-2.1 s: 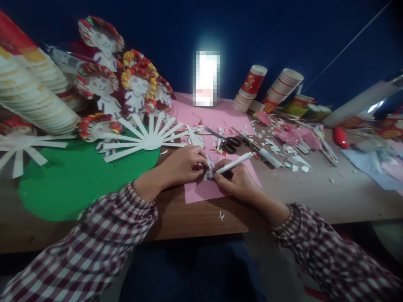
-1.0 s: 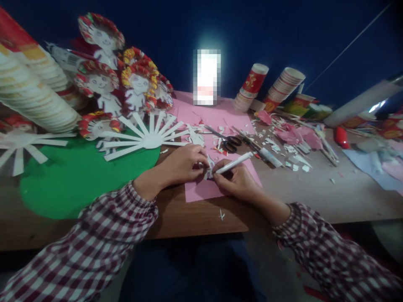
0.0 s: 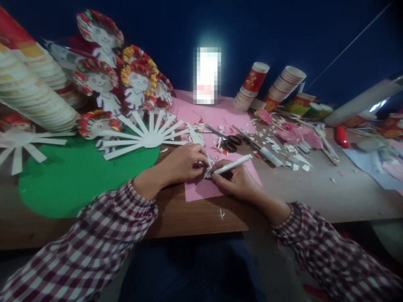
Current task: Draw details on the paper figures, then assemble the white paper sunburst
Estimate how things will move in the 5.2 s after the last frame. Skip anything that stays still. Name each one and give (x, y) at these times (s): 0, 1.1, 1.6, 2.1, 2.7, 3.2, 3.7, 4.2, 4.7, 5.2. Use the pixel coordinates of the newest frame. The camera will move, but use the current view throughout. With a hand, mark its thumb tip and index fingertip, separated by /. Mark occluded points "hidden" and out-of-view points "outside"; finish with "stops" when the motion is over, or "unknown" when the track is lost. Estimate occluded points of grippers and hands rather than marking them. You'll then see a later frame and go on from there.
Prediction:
white marker pen: (232, 164) (240, 156) (248, 148) (250, 146) (264, 142) (236, 156) (240, 151) (234, 156) stops
right hand: (212, 178)/(212, 175) (219, 169)/(219, 170) (230, 154)/(228, 155) (231, 154)/(227, 152) (235, 150)/(232, 147) (215, 165)/(217, 165) (219, 158)/(220, 161) (214, 165)/(214, 166) stops

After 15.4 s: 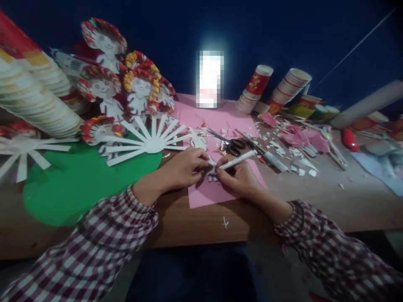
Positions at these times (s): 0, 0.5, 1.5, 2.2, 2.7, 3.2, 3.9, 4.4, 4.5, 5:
white marker pen: (237, 160) (236, 161) (250, 152) (260, 146) (259, 146) (242, 168) (224, 176) (237, 184) (235, 186) (268, 165)
small white paper figure: (212, 171) (211, 171) (212, 171) (208, 171) (208, 171) (208, 171) (208, 171) (221, 177) (221, 179) (224, 180)
left hand: (203, 172)/(211, 171) (203, 171)/(211, 172) (199, 167)/(211, 163) (200, 156)/(205, 156) (210, 218)/(217, 211) (200, 211)/(205, 200) (200, 213)/(204, 202) (200, 212)/(205, 202) (201, 213)/(205, 201) (202, 168)/(207, 166)
right hand: (218, 170)/(217, 171) (217, 171)/(217, 172) (228, 159)/(227, 159) (239, 149)/(236, 152) (237, 149)/(235, 153) (231, 159)/(220, 151) (217, 164)/(203, 159) (230, 173)/(216, 166) (236, 175)/(220, 165) (248, 177)/(239, 172)

